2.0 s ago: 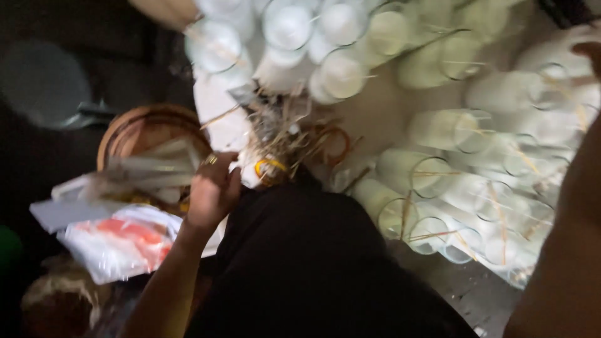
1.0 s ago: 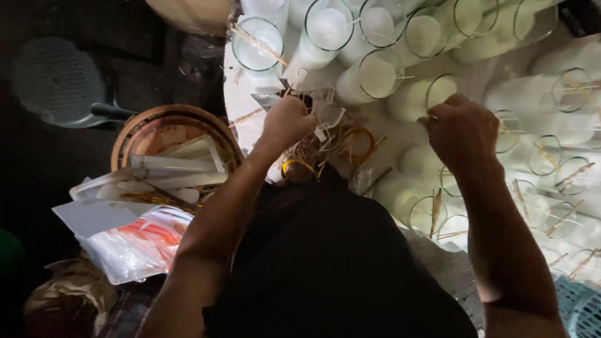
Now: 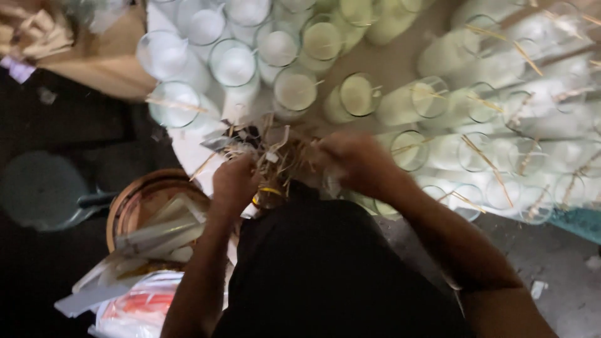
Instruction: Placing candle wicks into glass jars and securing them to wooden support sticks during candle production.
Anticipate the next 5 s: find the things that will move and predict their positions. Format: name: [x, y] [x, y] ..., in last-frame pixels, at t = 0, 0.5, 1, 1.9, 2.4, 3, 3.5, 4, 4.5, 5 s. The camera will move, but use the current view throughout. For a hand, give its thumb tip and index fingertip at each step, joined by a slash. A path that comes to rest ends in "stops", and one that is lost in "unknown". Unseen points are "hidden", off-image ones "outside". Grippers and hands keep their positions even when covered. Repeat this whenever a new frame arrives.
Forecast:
glass candle jar: [351, 97] [351, 97] [351, 97] [351, 97] [351, 97] [351, 97] [351, 97] [351, 97] [357, 92] [415, 48]
wooden wick support sticks: [310, 142] [453, 72] [393, 83] [363, 80] [368, 89] [359, 90] [356, 93] [359, 93] [361, 87] [428, 34]
left hand: [261, 171]/[256, 164] [370, 95]/[377, 94] [350, 86]/[354, 87] [353, 91]/[357, 87] [350, 86]/[355, 83] [354, 91]/[356, 88] [342, 103]/[348, 104] [340, 103]/[348, 102] [303, 143]/[306, 138] [257, 179]/[262, 170]
right hand: [323, 157]/[322, 145] [460, 94]/[458, 78] [436, 94]/[414, 83] [385, 93]/[363, 84] [406, 87]/[384, 85] [359, 98]/[354, 85] [359, 95]/[363, 93] [370, 86]/[365, 80] [362, 114]/[362, 68] [416, 61]/[431, 15]

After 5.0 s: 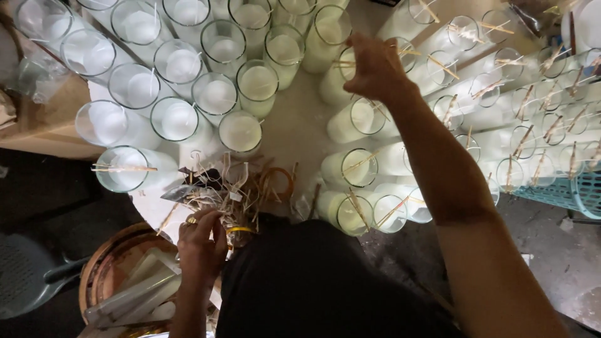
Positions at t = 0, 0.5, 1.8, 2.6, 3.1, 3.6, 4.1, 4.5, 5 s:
glass candle jar: [341, 77] [364, 56] stops
glass candle jar: [240, 133] [240, 133] [301, 117] [302, 115] [302, 115] [302, 115] [313, 111] stops
wooden wick support sticks: [347, 64] [374, 40] [381, 38] stops
wooden wick support sticks: hidden hidden hidden hidden [253, 182] [294, 146] [366, 97] [323, 103] [316, 102]
left hand: [218, 224]/[222, 214] [213, 225]/[216, 216] [225, 226]/[226, 214] [263, 196]/[262, 195] [258, 201]/[256, 193] [263, 210]/[255, 201] [294, 139]/[303, 134] [297, 102]/[300, 102] [303, 105]/[304, 100]
right hand: [345, 88]/[347, 47] [367, 63]/[374, 15] [316, 106]/[320, 105] [311, 121]/[316, 113] [279, 175]/[278, 170] [298, 151]/[292, 149] [372, 109]/[364, 101] [350, 99]/[340, 102] [320, 107]/[314, 100]

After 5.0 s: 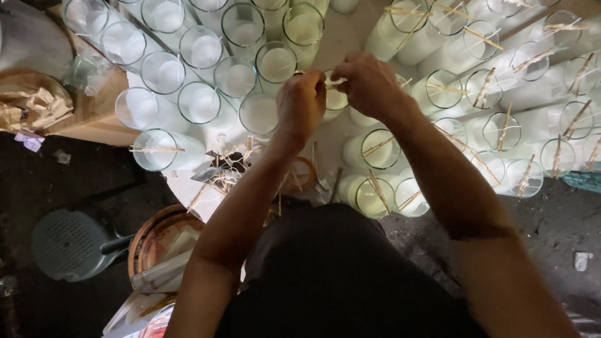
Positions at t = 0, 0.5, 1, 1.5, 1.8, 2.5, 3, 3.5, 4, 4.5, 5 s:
glass candle jar: [333, 96] [333, 96] [333, 96] [333, 96] [332, 93] [348, 63] stops
glass candle jar: [258, 114] [258, 114] [258, 114] [258, 114] [258, 114] [259, 116] [299, 118] [307, 121] stops
wooden wick support sticks: [332, 82] [326, 86] [326, 89] [330, 89] [331, 90] [361, 53] stops
left hand: [321, 87]/[322, 81] [306, 101]/[317, 92] [309, 99]/[317, 97] [304, 101]/[314, 100] [311, 110]/[319, 96] [278, 137]/[235, 115] [308, 141]/[284, 102] [293, 144]/[277, 111] [278, 162]/[277, 156] [257, 163]/[257, 170] [266, 168]/[268, 168]
right hand: [338, 88]/[332, 81] [324, 87]/[324, 88] [325, 92]/[324, 92] [338, 83]/[335, 87] [326, 115]/[321, 67] [280, 106]/[279, 89] [295, 103]/[299, 102] [310, 96]/[310, 88] [285, 121]/[285, 109] [276, 170]/[268, 159] [270, 171]/[274, 165]

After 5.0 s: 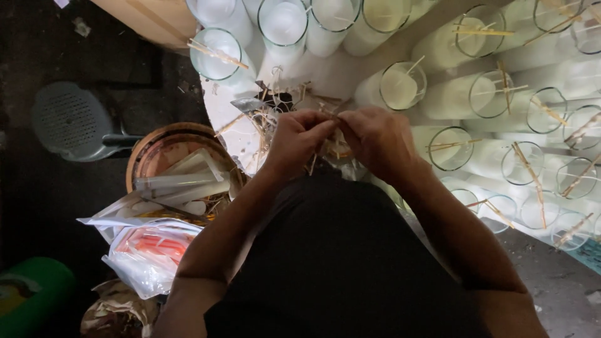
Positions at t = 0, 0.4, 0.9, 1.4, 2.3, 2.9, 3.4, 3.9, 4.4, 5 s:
wooden wick support sticks: [336, 117] [387, 99] [448, 78] [413, 82] [392, 83] [435, 78] stops
left hand: [337, 120]/[337, 122] [305, 131]/[297, 127] [414, 63]/[411, 67] [401, 75]/[408, 73] [374, 77]/[388, 82] [362, 88]/[385, 60] [386, 106]/[378, 91] [347, 139]/[353, 129] [264, 97]/[265, 90] [308, 134]/[311, 128]
right hand: [335, 125]/[339, 121] [434, 106]/[431, 109] [473, 87]/[467, 84] [436, 90]/[432, 88] [403, 83]/[403, 81] [443, 74]/[451, 55] [433, 112]/[438, 101] [390, 138]/[394, 131] [336, 142]/[339, 143] [334, 154]/[332, 143]

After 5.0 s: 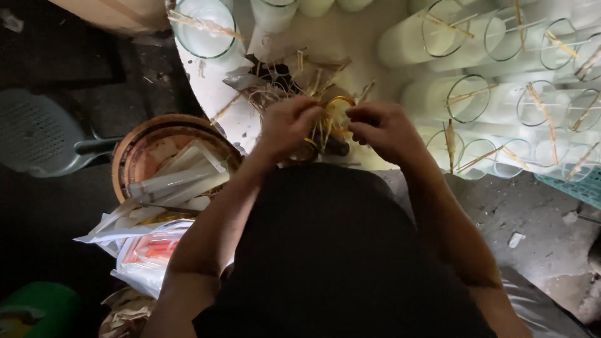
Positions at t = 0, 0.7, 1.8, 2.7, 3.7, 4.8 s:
glass candle jar: outside outside [387, 1] stops
wooden wick support sticks: [334, 115] [363, 90] outside outside [391, 2] [380, 6]
left hand: [320, 108]/[321, 102] [358, 70]/[358, 64] [386, 27]/[389, 33] outside outside [349, 23]/[361, 21]
right hand: [350, 126]/[345, 114] [376, 98]/[370, 87] outside outside [395, 8]/[386, 2] [386, 8]/[392, 11]

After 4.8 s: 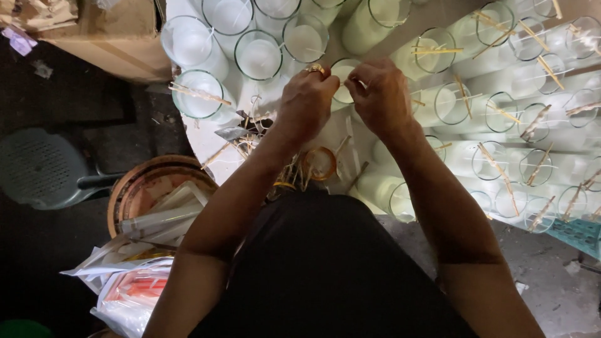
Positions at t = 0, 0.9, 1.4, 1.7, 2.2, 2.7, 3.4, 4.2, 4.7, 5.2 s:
wooden wick support sticks: [344, 82] [347, 81] [350, 81] [358, 81] [355, 79] [350, 79] [353, 79] [354, 80] [373, 76] hidden
left hand: [319, 93]/[328, 92] [327, 91]/[331, 94] [332, 90]/[336, 92] [330, 89]/[335, 91] [333, 88]/[336, 89] [324, 88]/[335, 72] [338, 87]/[338, 79] [341, 85]/[342, 77] [319, 99]/[321, 78] [285, 130]/[286, 131]
right hand: [349, 83]/[354, 85] [353, 80]/[357, 85] [356, 80]/[360, 84] [384, 70]/[374, 66] [370, 80]/[371, 83] [367, 83]/[366, 86] [370, 85]/[364, 85] [370, 84]/[368, 82] [390, 79]/[393, 80] [376, 153]/[372, 138]

